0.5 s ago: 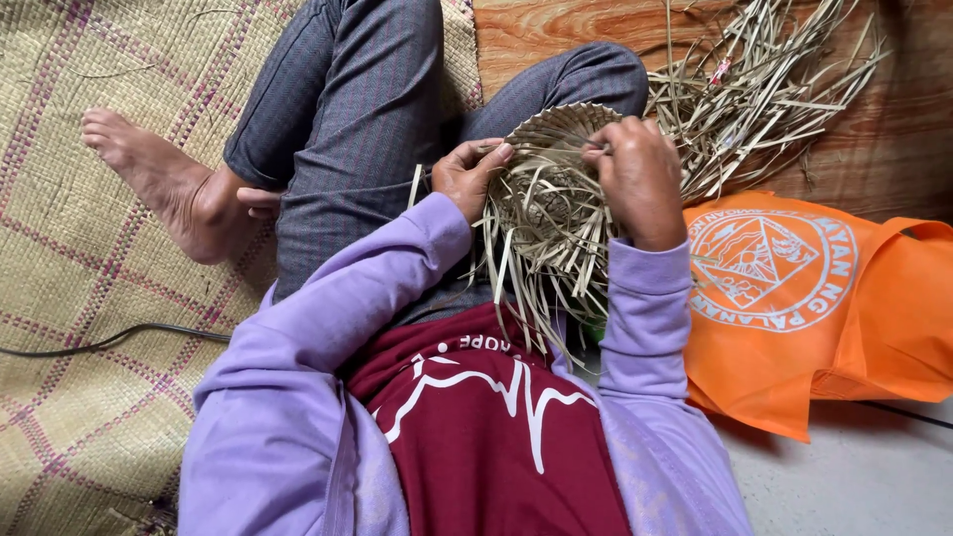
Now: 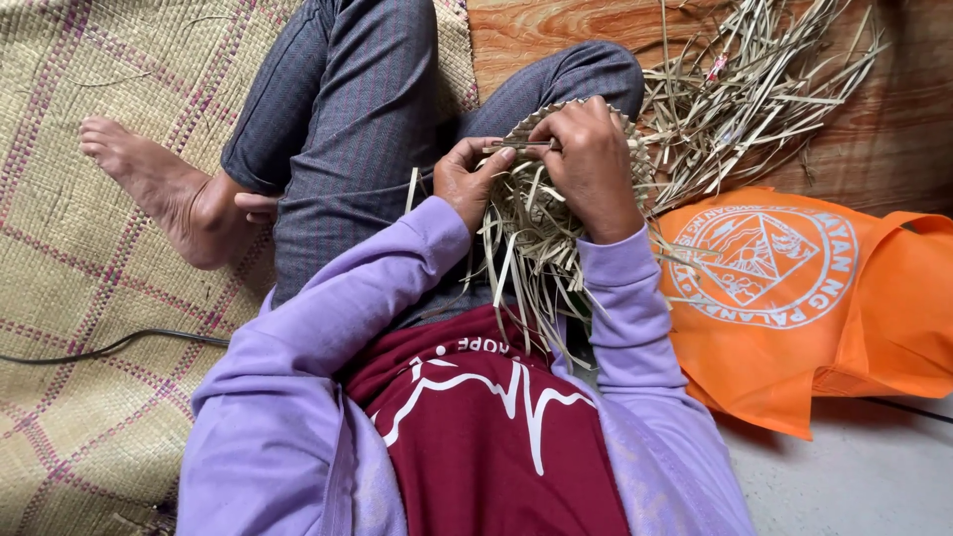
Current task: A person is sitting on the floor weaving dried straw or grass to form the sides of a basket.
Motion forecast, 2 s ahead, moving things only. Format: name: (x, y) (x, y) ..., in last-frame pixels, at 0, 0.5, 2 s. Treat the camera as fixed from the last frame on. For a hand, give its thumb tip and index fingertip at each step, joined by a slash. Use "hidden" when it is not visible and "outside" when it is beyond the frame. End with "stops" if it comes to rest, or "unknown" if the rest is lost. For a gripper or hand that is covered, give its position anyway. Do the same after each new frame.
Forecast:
right hand: (537, 147)/(543, 144) (527, 150)/(535, 146) (553, 160)/(564, 155)

